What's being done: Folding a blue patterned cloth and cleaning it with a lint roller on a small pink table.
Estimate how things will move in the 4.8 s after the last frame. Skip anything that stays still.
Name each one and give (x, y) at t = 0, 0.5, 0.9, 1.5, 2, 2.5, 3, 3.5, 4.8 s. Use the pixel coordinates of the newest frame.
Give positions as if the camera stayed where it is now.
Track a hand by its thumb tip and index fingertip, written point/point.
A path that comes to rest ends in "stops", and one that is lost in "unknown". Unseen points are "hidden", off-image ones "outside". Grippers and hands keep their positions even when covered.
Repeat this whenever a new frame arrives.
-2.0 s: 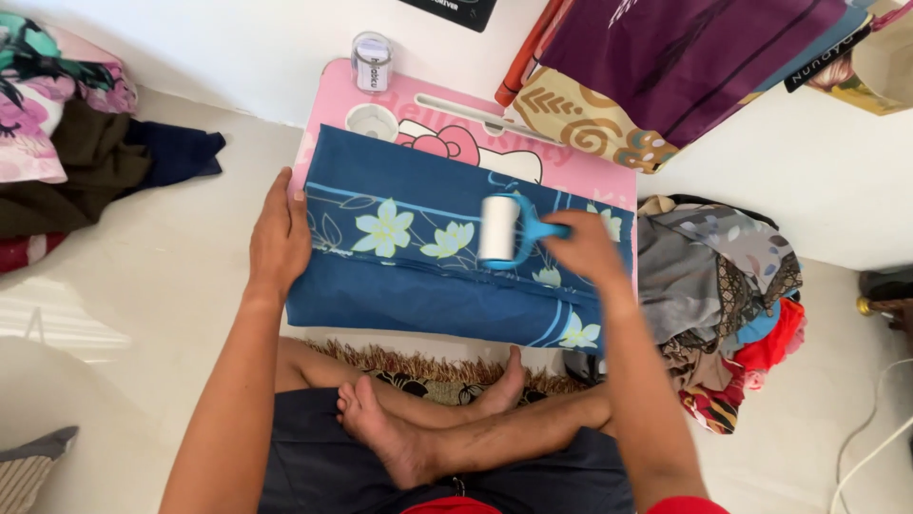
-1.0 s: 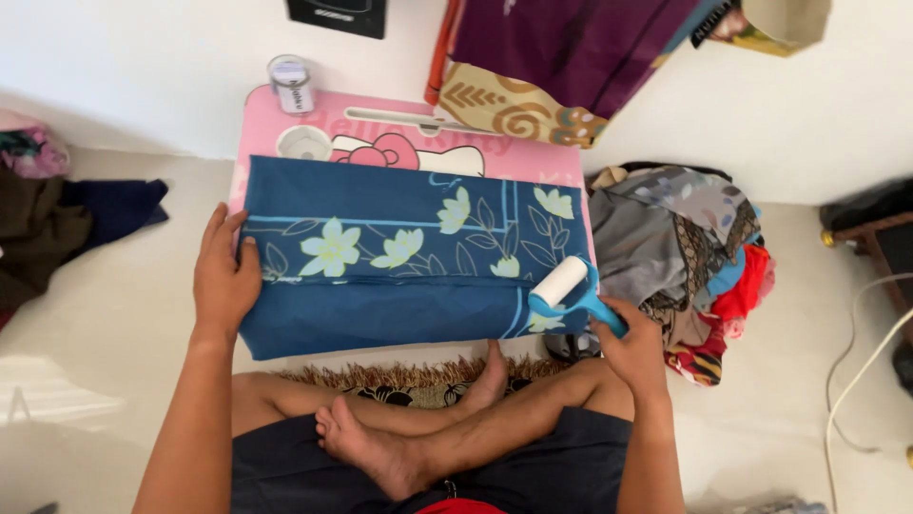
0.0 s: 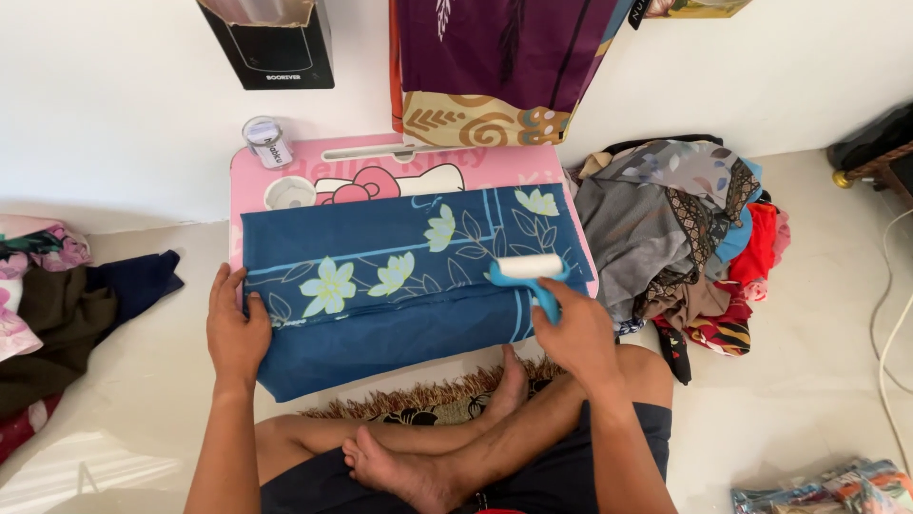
blue-handled lint roller: (532, 277) (477, 216) (440, 256) (408, 290) (369, 243) (317, 209) (288, 232) (304, 309) (726, 81)
left hand: (255, 298)/(247, 271) (250, 297)/(240, 271) (250, 293)/(235, 268) (244, 293)/(236, 271) (231, 292)/(232, 266) (216, 288)/(225, 266) (197, 288)/(207, 260) (221, 283)/(208, 259) (245, 330)/(246, 293)
right hand: (541, 310)/(543, 282) (472, 250)/(485, 222) (438, 290)/(445, 264) (402, 327)/(411, 298) (355, 286)/(370, 254) (307, 246)/(319, 216) (270, 266)/(288, 235) (316, 341)/(303, 309) (727, 149)/(766, 114)

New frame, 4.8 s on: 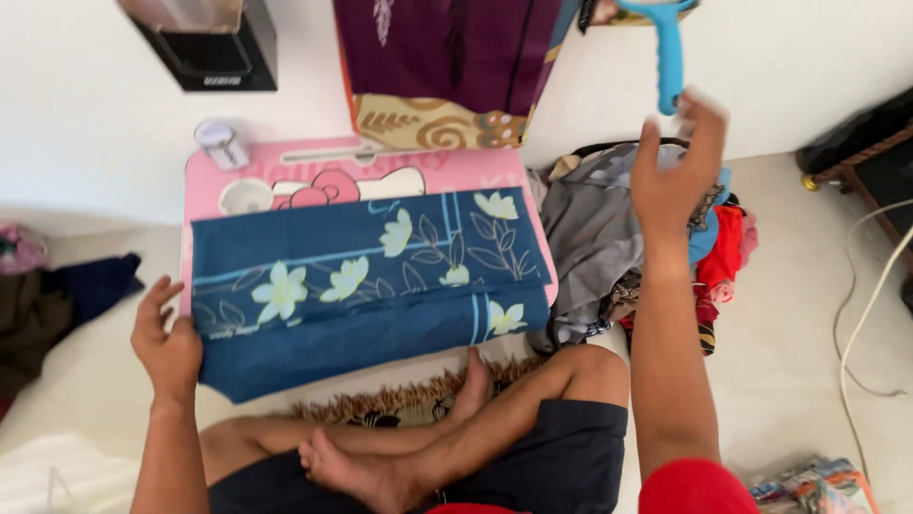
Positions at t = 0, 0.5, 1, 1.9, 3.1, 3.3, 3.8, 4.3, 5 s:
blue floral cloth: (371, 286) (371, 286) (363, 292) (366, 287) (364, 249) (362, 249) (365, 246) (366, 245) (373, 250)
left hand: (182, 325)/(181, 287) (234, 332)/(144, 310) (227, 382)/(226, 391) (157, 427)/(151, 389) (181, 226)/(186, 234) (179, 225)/(185, 233) (175, 218)/(173, 223) (182, 218)/(175, 223) (340, 244)/(316, 210)
right hand: (649, 128)/(681, 91) (532, 289)/(581, 269) (508, 333)/(517, 326) (551, 355)/(554, 313) (503, 201)/(516, 180) (508, 194)/(516, 176) (485, 195)/(484, 188) (488, 191)/(491, 170) (392, 232)/(400, 194)

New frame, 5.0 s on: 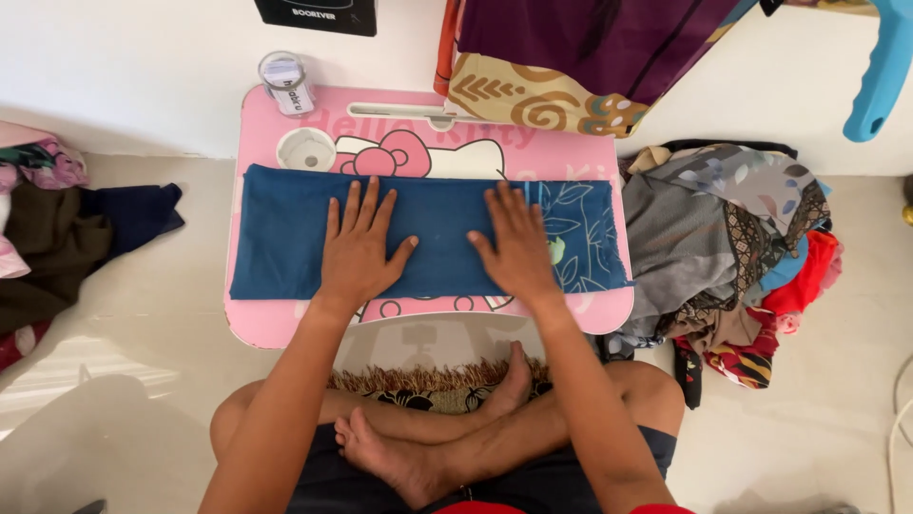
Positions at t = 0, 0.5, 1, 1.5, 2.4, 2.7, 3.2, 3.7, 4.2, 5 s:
blue-handled lint roller: (887, 54) (887, 54) (887, 54) (887, 54) (887, 54) (887, 54) outside (402, 231) (608, 226) (565, 268)
left hand: (414, 240)/(391, 196) (345, 247)/(297, 203) (345, 236)/(305, 205) (342, 235)/(300, 197) (345, 243)/(302, 202) (348, 238)/(307, 203) (343, 231)/(298, 193) (340, 236)/(302, 200) stops
right hand: (470, 233)/(487, 191) (543, 213)/(571, 169) (367, 266)/(376, 209) (525, 215)/(552, 175) (664, 232)/(664, 215) outside outside (450, 231)/(436, 209) (660, 234)/(655, 212) (616, 279)/(606, 257)

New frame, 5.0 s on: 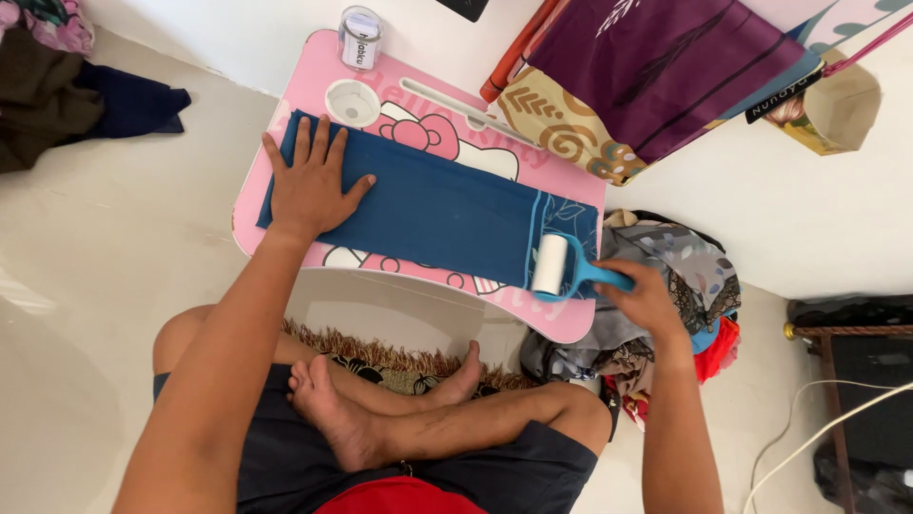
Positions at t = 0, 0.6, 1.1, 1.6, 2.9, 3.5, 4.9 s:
blue-handled lint roller: (565, 267) (377, 216) (451, 229) (385, 172) (446, 192) (579, 224) (513, 243)
left hand: (371, 175)/(342, 134) (235, 159)/(255, 146) (313, 189)/(309, 166) (307, 185)/(304, 169) (307, 197)/(294, 166) stops
right hand: (598, 291)/(596, 270) (413, 244)/(400, 215) (485, 248)/(473, 225) (417, 191)/(406, 165) (474, 204)/(474, 184) (599, 239)/(607, 222) (542, 252)/(536, 233)

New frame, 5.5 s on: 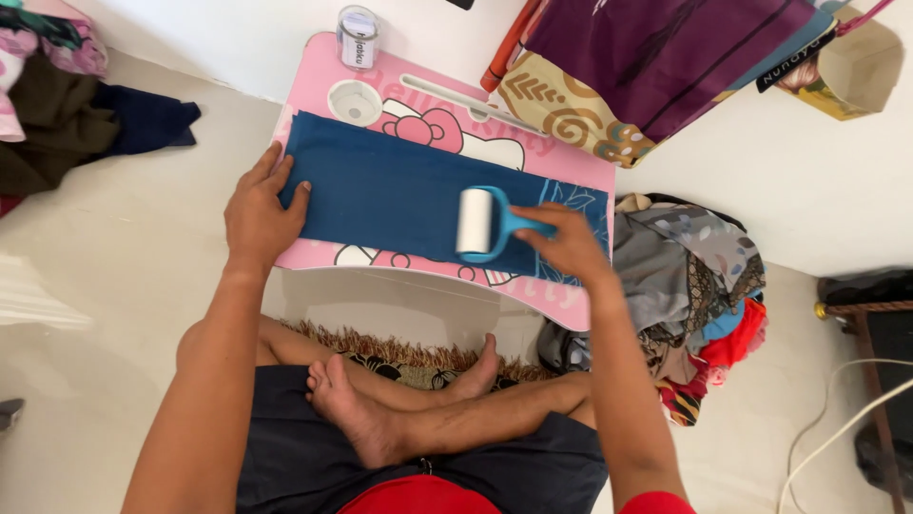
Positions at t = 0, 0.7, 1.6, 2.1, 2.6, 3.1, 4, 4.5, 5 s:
blue-handled lint roller: (489, 223) (616, 230) (401, 154) (344, 180) (303, 155) (334, 220) (581, 199) (417, 214) (591, 248)
left hand: (306, 188)/(290, 159) (301, 185)/(290, 157) (298, 188)/(286, 168) (262, 176)/(265, 163) (230, 182)/(239, 158) (213, 186)/(239, 158) (310, 181)/(312, 170) (304, 178)/(310, 165) (300, 185)/(306, 168)
right hand: (517, 238)/(510, 214) (642, 247)/(642, 226) (431, 174)/(423, 149) (372, 199)/(363, 178) (333, 171)/(326, 149) (369, 240)/(353, 217) (607, 205)/(600, 192) (449, 212)/(429, 202) (617, 262)/(612, 247)

